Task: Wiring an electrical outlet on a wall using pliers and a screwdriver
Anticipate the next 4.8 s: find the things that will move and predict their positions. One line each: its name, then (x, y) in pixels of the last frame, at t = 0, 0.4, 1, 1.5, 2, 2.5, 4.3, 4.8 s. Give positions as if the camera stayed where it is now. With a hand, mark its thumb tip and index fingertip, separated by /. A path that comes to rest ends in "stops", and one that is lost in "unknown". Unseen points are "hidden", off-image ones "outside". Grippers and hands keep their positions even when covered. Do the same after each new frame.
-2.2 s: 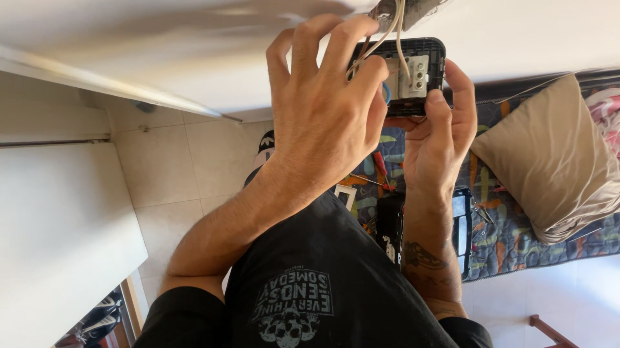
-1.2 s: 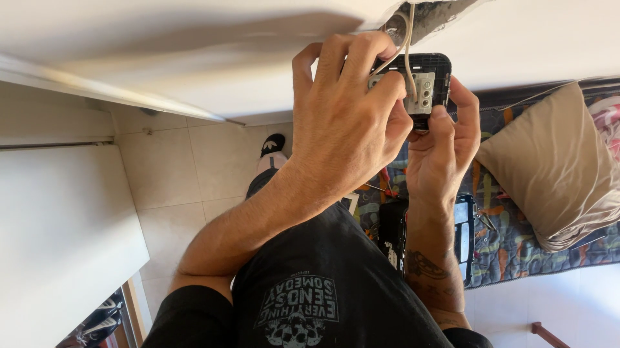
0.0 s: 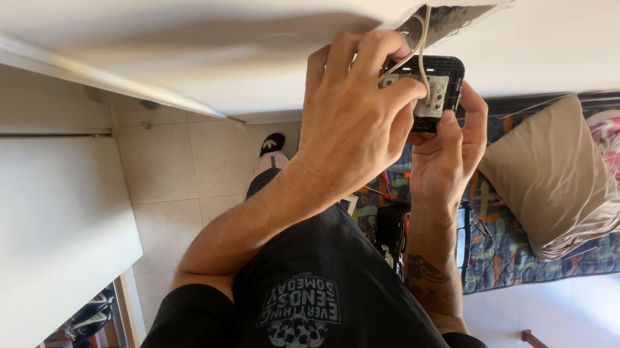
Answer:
black electrical outlet with grey terminals: (423, 92) (427, 90) (426, 91) (421, 90) (413, 84) (421, 87) hidden hidden
long white electrical cable: (533, 106) (533, 106) (533, 106) (533, 106) (533, 106) (533, 106) (543, 95) (555, 107)
left hand: (407, 104)/(408, 98) (414, 95)/(410, 86) (413, 94)/(404, 91) (419, 95)/(407, 92) (419, 102)/(400, 90) (402, 93)/(403, 86) unknown
right hand: (451, 114)/(457, 83) (453, 115)/(460, 87) (452, 115)/(462, 89) (444, 111)/(453, 86) (453, 108)/(463, 85) (451, 107)/(467, 87) (505, 107)/(521, 97) (465, 138)/(460, 134)

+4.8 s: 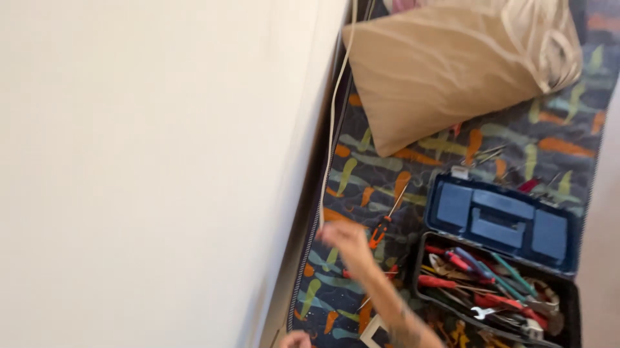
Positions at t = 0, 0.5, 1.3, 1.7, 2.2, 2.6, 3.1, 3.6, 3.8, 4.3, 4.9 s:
long white electrical cable: (332, 121) outside hidden hidden hidden outside hidden hidden hidden hidden hidden
left hand: (305, 335)/(298, 329) outside outside outside outside outside outside outside outside outside outside
right hand: (325, 232)/(322, 230) outside outside outside outside outside outside outside outside unknown

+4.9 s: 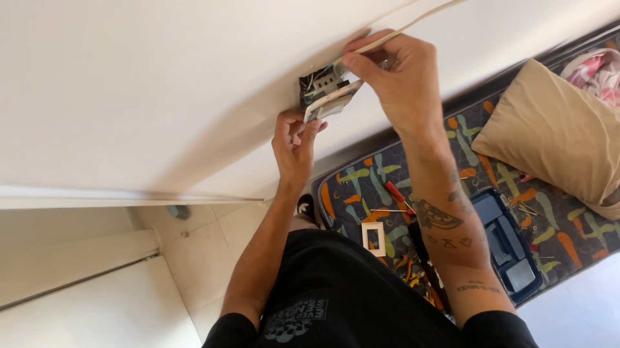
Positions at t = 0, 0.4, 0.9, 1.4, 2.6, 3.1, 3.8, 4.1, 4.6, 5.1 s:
black electrical outlet with grey terminals: (329, 97) (319, 91) (321, 92) (343, 116) (340, 112) (340, 101) (340, 101) (334, 117) (336, 122) (332, 123)
long white electrical cable: (412, 23) (414, 14) (407, 19) (464, 36) (452, 54) (448, 63) (461, 61) (451, 63) (453, 91) (450, 88)
left hand: (315, 120)/(308, 118) (308, 117)/(300, 112) (310, 119)/(300, 116) (321, 141)/(314, 137) (328, 134)/(297, 117) (349, 112)/(343, 102) (308, 132)/(303, 132) (329, 143)/(302, 123) (327, 153)/(310, 121) (329, 156)/(304, 119)
right hand: (348, 57)/(349, 47) (343, 58)/(343, 55) (346, 59)/(346, 57) (375, 86)/(382, 77) (373, 93)/(369, 86) (374, 107)/(368, 100) (376, 91)/(376, 87) (362, 98)/(359, 93) (352, 116)/(353, 106) (349, 119)/(347, 108)

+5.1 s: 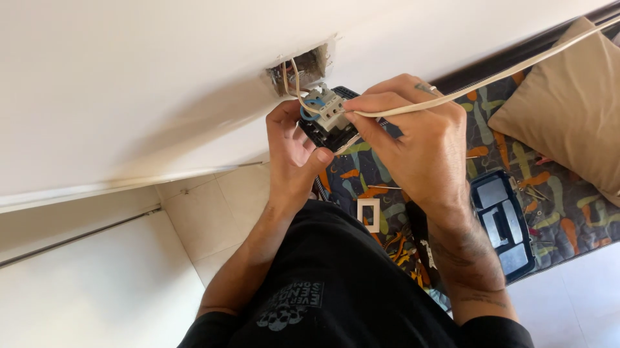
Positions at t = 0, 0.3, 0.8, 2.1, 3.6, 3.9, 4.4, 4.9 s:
black electrical outlet with grey terminals: (329, 119) (324, 121) (324, 121) (317, 123) (309, 131) (308, 134) (299, 133) (301, 129)
long white electrical cable: (480, 84) (473, 83) (463, 76) (461, 75) (451, 106) (450, 105) (439, 93) (439, 89)
left hand: (325, 153)/(298, 102) (330, 156)/(301, 96) (348, 151)/(311, 100) (363, 159)/(310, 105) (305, 121)/(301, 115) (304, 120)/(296, 122) (301, 119)/(290, 123) (338, 146)/(313, 121)
right hand: (351, 112)/(348, 100) (349, 112)/(347, 100) (349, 112)/(349, 101) (356, 114)/(354, 104) (349, 148)/(359, 141) (354, 135)/(362, 132) (349, 123)/(358, 118) (354, 119)/(362, 116)

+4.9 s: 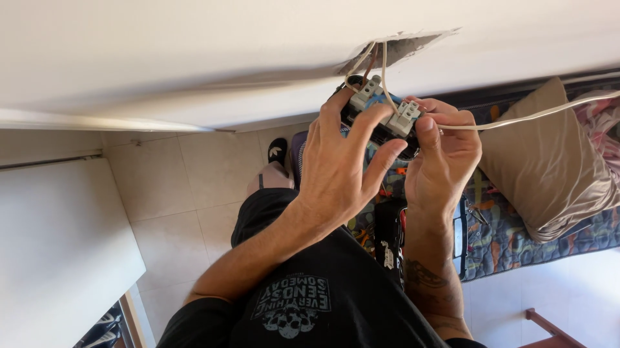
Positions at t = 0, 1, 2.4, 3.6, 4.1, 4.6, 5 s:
black electrical outlet with grey terminals: (382, 116) (384, 112) (386, 109) (395, 89) (397, 88) (380, 109) (377, 110)
long white electrical cable: (528, 117) (534, 122) (532, 117) (468, 97) stops
large red and black screwdriver: (385, 172) (385, 172) (385, 172) (365, 165) (402, 154) (514, 46) (511, 41)
left hand: (402, 145)/(385, 109) (396, 142)/(388, 117) (394, 139)/(387, 120) (398, 133)/(374, 92) (404, 132)/(389, 89) (404, 153)/(381, 110) (401, 157)/(381, 111)
right hand: (425, 120)/(430, 118) (422, 124)/(427, 118) (410, 123)/(414, 121) (374, 180)/(378, 175) (414, 148)/(420, 146) (573, 67)/(547, 47) (530, 52)/(535, 29)

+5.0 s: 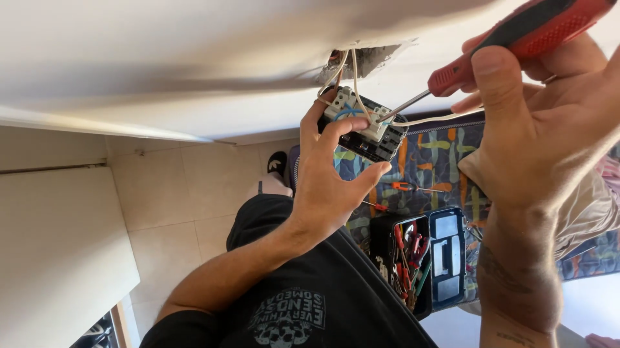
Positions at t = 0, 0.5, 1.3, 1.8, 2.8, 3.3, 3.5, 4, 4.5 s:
black electrical outlet with grey terminals: (362, 125) (361, 126) (362, 125) (361, 126) (368, 125) (364, 123) (372, 117) (365, 124) (353, 124)
long white electrical cable: (450, 116) (450, 116) (450, 116) (450, 116) (450, 116) (514, 95) (513, 110) stops
large red and black screwdriver: (484, 60) (447, 58) (460, 56) (472, 67) (452, 138) (432, 140) (431, 149) (418, 151) (403, 162)
left hand: (387, 171)/(367, 126) (384, 171)/(368, 129) (383, 171)/(370, 128) (384, 172)/(368, 130) (390, 171)/(365, 120) (387, 167)/(376, 117) (377, 158)/(368, 113) (366, 119)/(340, 102) (348, 102)/(340, 103)
right hand: (495, 68)/(500, 47) (471, 67)/(505, 18) (468, 64)/outside (532, 43)/(570, 4) (417, 127)/(425, 105) (402, 129)/(416, 120) (386, 144)/(416, 109) (362, 153)/(399, 120) (355, 158)/(391, 125)

